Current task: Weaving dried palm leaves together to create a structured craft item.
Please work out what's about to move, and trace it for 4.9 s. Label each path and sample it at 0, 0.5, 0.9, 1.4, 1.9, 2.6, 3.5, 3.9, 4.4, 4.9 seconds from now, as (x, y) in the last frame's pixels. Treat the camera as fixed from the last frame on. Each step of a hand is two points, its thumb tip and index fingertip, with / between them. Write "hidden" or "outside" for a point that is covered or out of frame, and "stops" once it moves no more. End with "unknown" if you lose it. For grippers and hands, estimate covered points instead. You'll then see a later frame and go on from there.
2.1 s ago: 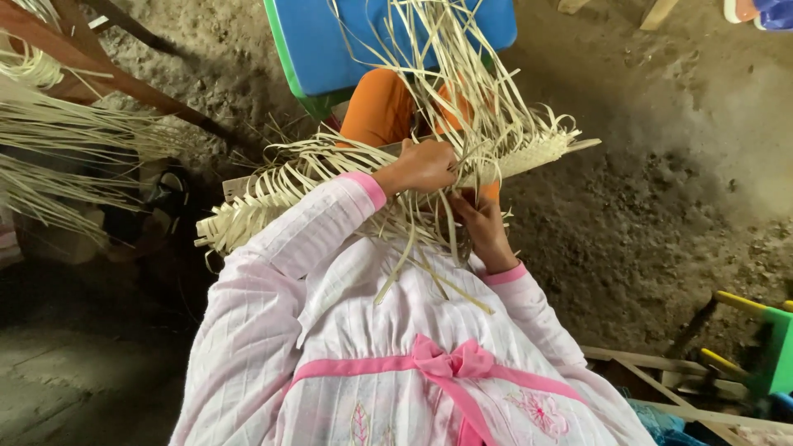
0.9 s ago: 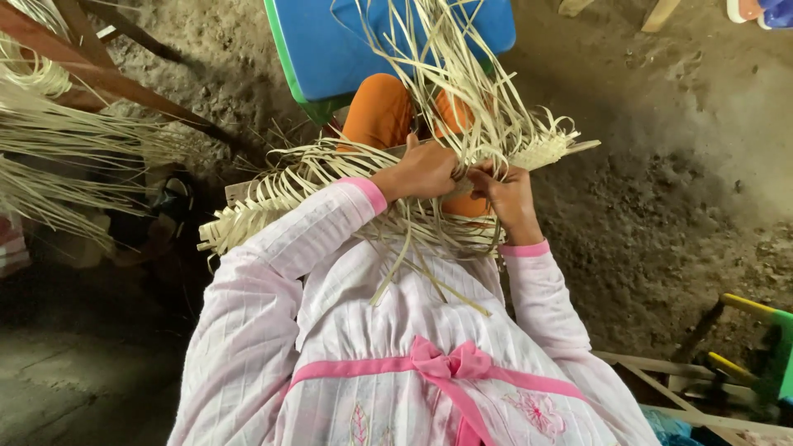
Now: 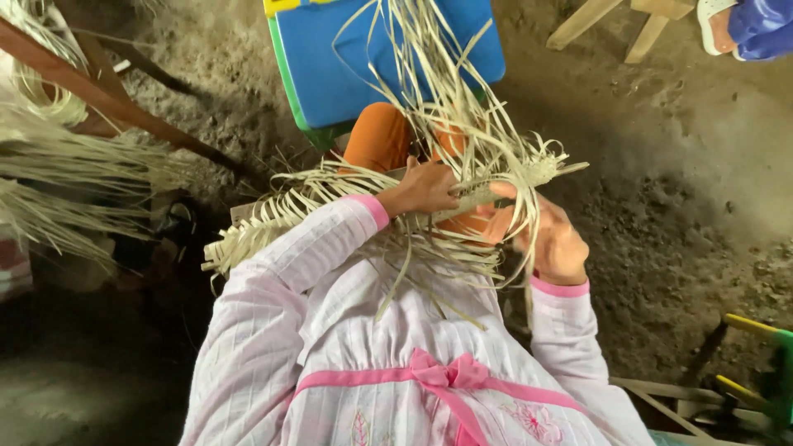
woven palm leaf piece: (399, 213) (422, 204) (428, 205) (408, 211) (390, 210) (384, 214) (384, 211) (384, 211) (379, 210) (378, 212)
left hand: (451, 198)/(440, 199) (523, 143)/(518, 141) outside (406, 16)/outside (463, 278)/(460, 254) (388, 186)/(383, 186) (394, 186)/(391, 190) (407, 194)/(397, 195) (401, 200)/(399, 193) (404, 194)/(402, 198)
right hand: (562, 228)/(494, 196) (654, 240)/(515, 218) (758, 337)/(676, 325) (570, 266)/(568, 273) (494, 192)/(497, 188) (409, 200)/(408, 193) (415, 195)/(413, 191) (419, 197)/(416, 191) (420, 197)/(415, 194) (416, 202)/(415, 199)

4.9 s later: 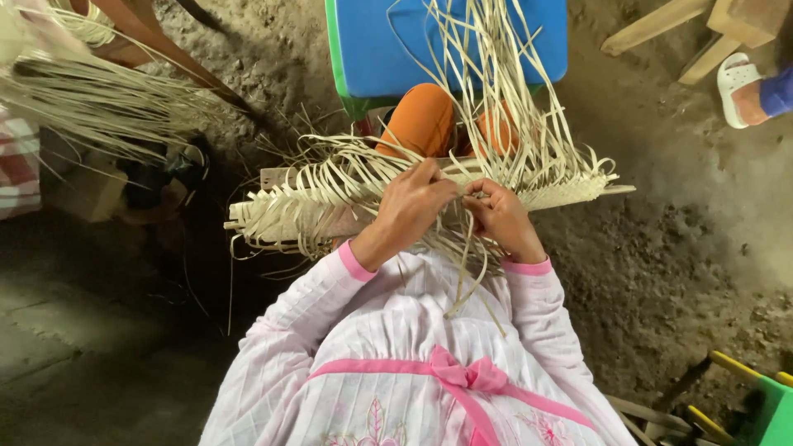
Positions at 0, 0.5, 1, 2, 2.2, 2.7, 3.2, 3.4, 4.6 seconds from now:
woven palm leaf piece: (421, 204) (419, 204) (423, 204) (422, 208) (421, 206) (440, 203) (441, 205) (439, 206) (434, 208)
left hand: (454, 191)/(451, 195) (461, 191)/(452, 193) (463, 176)/(456, 182) (418, 156)/(419, 173) (376, 126)/(387, 140) (503, 167)/(510, 181) (504, 184)/(498, 188) (504, 191)/(495, 191) (493, 190)/(485, 189)
right hand: (462, 200)/(461, 197) (463, 200)/(462, 196) (464, 201)/(460, 198) (469, 198)/(461, 196) (465, 195)/(460, 193) (528, 199)/(533, 197) (492, 221)/(499, 214) (470, 232)/(472, 228) (482, 224)/(480, 218)

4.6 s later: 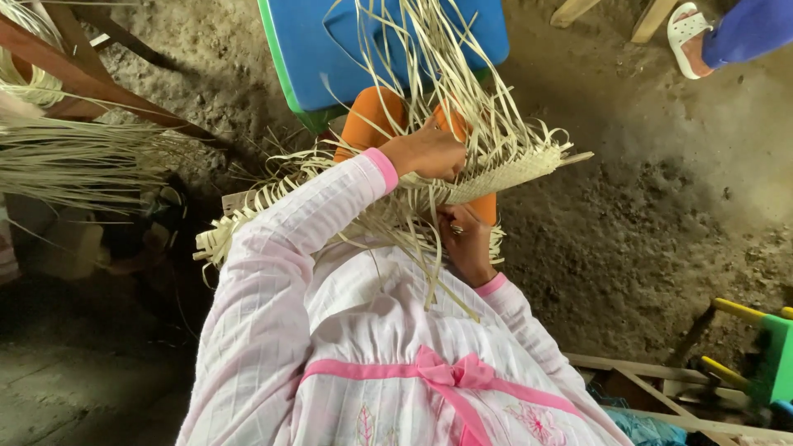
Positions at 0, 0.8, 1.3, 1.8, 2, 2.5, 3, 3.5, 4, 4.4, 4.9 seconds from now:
left hand: (451, 178)/(443, 178) (471, 186)/(461, 171) unknown
right hand: (442, 214)/(437, 208) (464, 184)/(465, 183) (460, 186)/(457, 181) (462, 196)/(468, 176) (462, 204)/(465, 186) (462, 191)/(459, 189) (460, 186)/(454, 176) (445, 160)/(437, 151) (466, 117)/(477, 132) (671, 27)/(688, 23) (449, 168)/(447, 171)

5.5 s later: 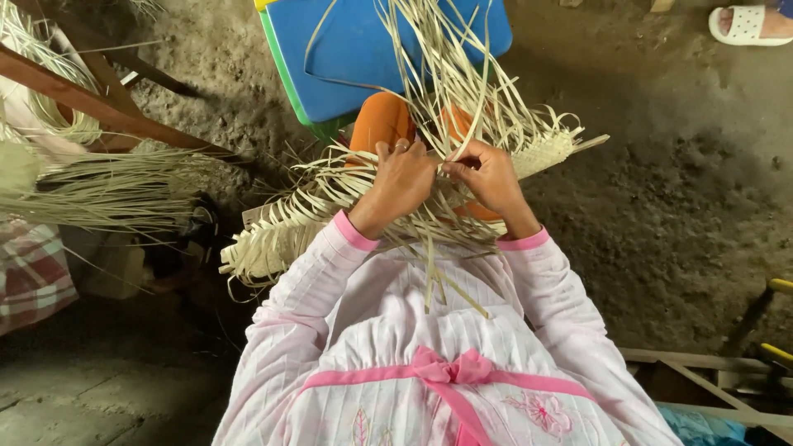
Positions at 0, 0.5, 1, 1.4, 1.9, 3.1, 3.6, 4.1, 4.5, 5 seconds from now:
left hand: (423, 173)/(423, 182) (428, 174)/(423, 182) (438, 177)/(428, 182) (441, 179)/(428, 187) (435, 185)/(428, 191) (441, 183)/(437, 187) (446, 180)/(438, 189) (435, 185)/(434, 192) (437, 185)/(436, 193) (447, 184)/(438, 191)
right hand: (441, 167)/(446, 159) (428, 194)/(428, 196) (453, 187)/(455, 191) (441, 196)/(442, 197) (492, 144)/(493, 145) (464, 184)/(470, 182) (448, 191)/(447, 204) (489, 146)/(491, 159) (457, 178)/(457, 179) (448, 207)/(457, 208)

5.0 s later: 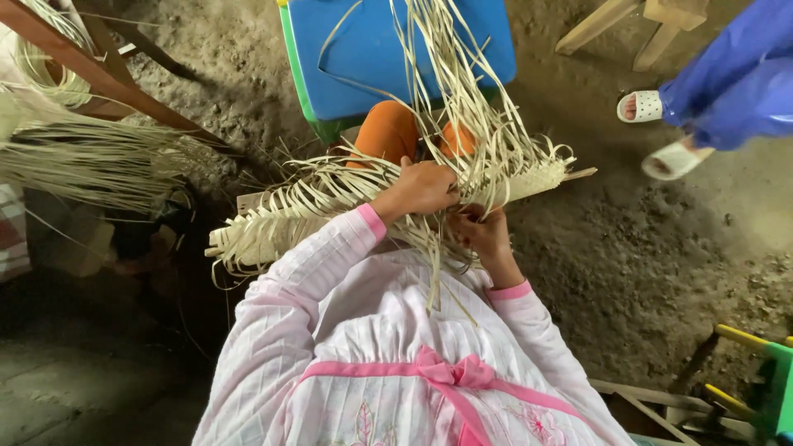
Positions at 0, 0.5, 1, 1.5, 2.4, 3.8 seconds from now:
right hand: (449, 217)/(456, 219) (455, 211)/(453, 216) (470, 197)/(463, 202) (470, 196)/(468, 196) (453, 220)/(462, 212) (472, 195)/(471, 196)

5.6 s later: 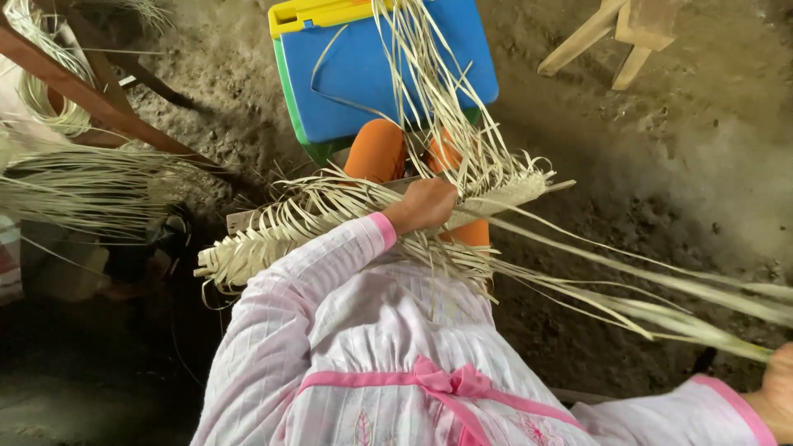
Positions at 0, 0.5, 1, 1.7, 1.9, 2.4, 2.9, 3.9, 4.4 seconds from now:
left hand: (439, 202)/(438, 213) (448, 203)/(448, 208) (463, 197)/(457, 202) (474, 58)/(470, 62) (478, 171)/(464, 180) (453, 198)/(444, 197) (442, 197)/(437, 199) (100, 99)/(122, 132) (411, 211)/(418, 179)

